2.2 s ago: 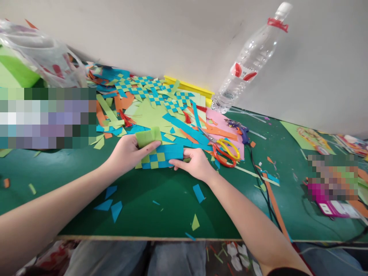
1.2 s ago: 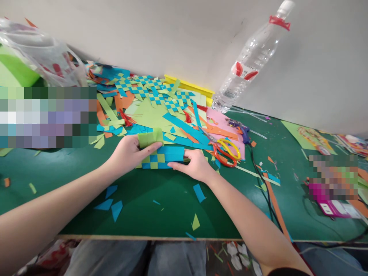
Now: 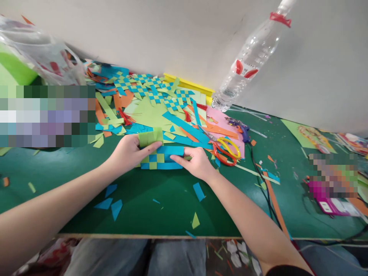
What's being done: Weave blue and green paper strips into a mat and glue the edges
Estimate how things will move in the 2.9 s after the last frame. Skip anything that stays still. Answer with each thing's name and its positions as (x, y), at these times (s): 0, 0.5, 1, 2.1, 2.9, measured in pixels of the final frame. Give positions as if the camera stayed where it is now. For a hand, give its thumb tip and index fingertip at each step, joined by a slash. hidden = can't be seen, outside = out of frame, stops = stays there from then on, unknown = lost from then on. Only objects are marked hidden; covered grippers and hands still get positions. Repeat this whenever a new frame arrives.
right hand: (171, 158)/(182, 165) (170, 158)/(185, 167) (170, 158)/(184, 167) (170, 160)/(184, 166) (174, 152)/(175, 156)

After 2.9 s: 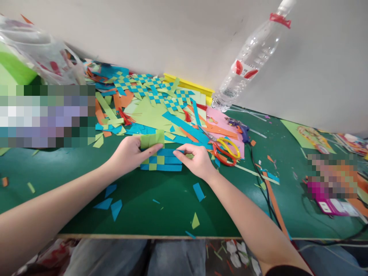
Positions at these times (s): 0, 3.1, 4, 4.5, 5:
small blue and green woven paper mat: (160, 153) (167, 158) stops
left hand: (161, 146)/(147, 156) (164, 149)/(148, 153) (164, 149)/(155, 153) (165, 150)/(159, 153) (166, 150)/(159, 151)

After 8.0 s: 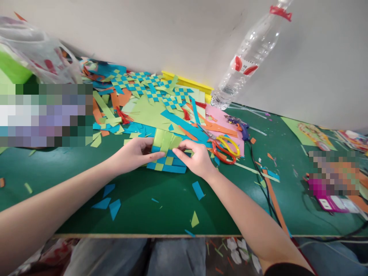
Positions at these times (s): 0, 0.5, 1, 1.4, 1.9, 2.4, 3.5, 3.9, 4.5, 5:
small blue and green woven paper mat: (167, 152) (166, 151) (165, 149) (164, 149) (163, 148) (160, 152) (160, 150) (158, 147) stops
left hand: (166, 154)/(165, 152) (164, 154)/(155, 159) (164, 152)/(160, 155) (164, 153)/(161, 154) (163, 151)/(161, 150) (164, 151)/(162, 149) (161, 148)/(159, 145) (159, 144)/(158, 140) stops
right hand: (174, 150)/(176, 153) (173, 152)/(175, 152) (171, 153)/(173, 155) (171, 153)/(172, 154) (173, 151)/(173, 152) (170, 155)/(170, 155) (172, 155)/(168, 151) (170, 155)/(170, 147) (171, 154)/(177, 158) (169, 157)/(171, 151)

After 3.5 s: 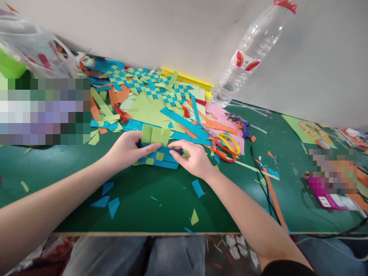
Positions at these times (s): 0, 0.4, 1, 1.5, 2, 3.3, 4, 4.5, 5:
left hand: (160, 146)/(158, 143) (158, 142)/(157, 138) stops
right hand: (172, 153)/(167, 148) (170, 153)/(170, 145) (170, 152)/(177, 156) (168, 155)/(171, 149) (168, 155)/(171, 157) (170, 152)/(172, 154) (171, 151)/(173, 152) (173, 147)/(175, 148) (177, 145)/(177, 145)

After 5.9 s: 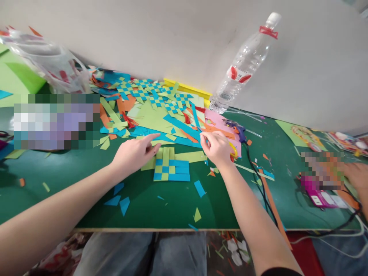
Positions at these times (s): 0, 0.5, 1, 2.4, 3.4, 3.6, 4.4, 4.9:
small blue and green woven paper mat: (171, 166) (172, 167) (175, 162) stops
left hand: (160, 145)/(158, 136) (166, 186)/(178, 159) (170, 176)/(181, 153) (165, 164)/(169, 145) (166, 171)/(164, 166) (166, 170)/(162, 168) (169, 162)/(171, 144) (169, 162)/(171, 145)
right hand: (202, 137)/(199, 138) (181, 173)/(181, 158) (182, 181)/(177, 160) (180, 192)/(170, 169) stops

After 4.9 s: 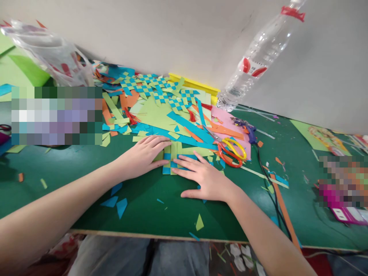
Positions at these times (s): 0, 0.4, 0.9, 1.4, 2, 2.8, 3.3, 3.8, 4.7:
small blue and green woven paper mat: (179, 160) (179, 160) (179, 161) (179, 166) stops
left hand: (171, 162)/(174, 144) (170, 160)/(173, 144) (158, 151)/(170, 143) (165, 151)/(169, 138) (170, 181)/(177, 159) (169, 179)/(177, 164) (170, 181)/(176, 163) (169, 181)/(176, 163) (169, 182)/(176, 166)

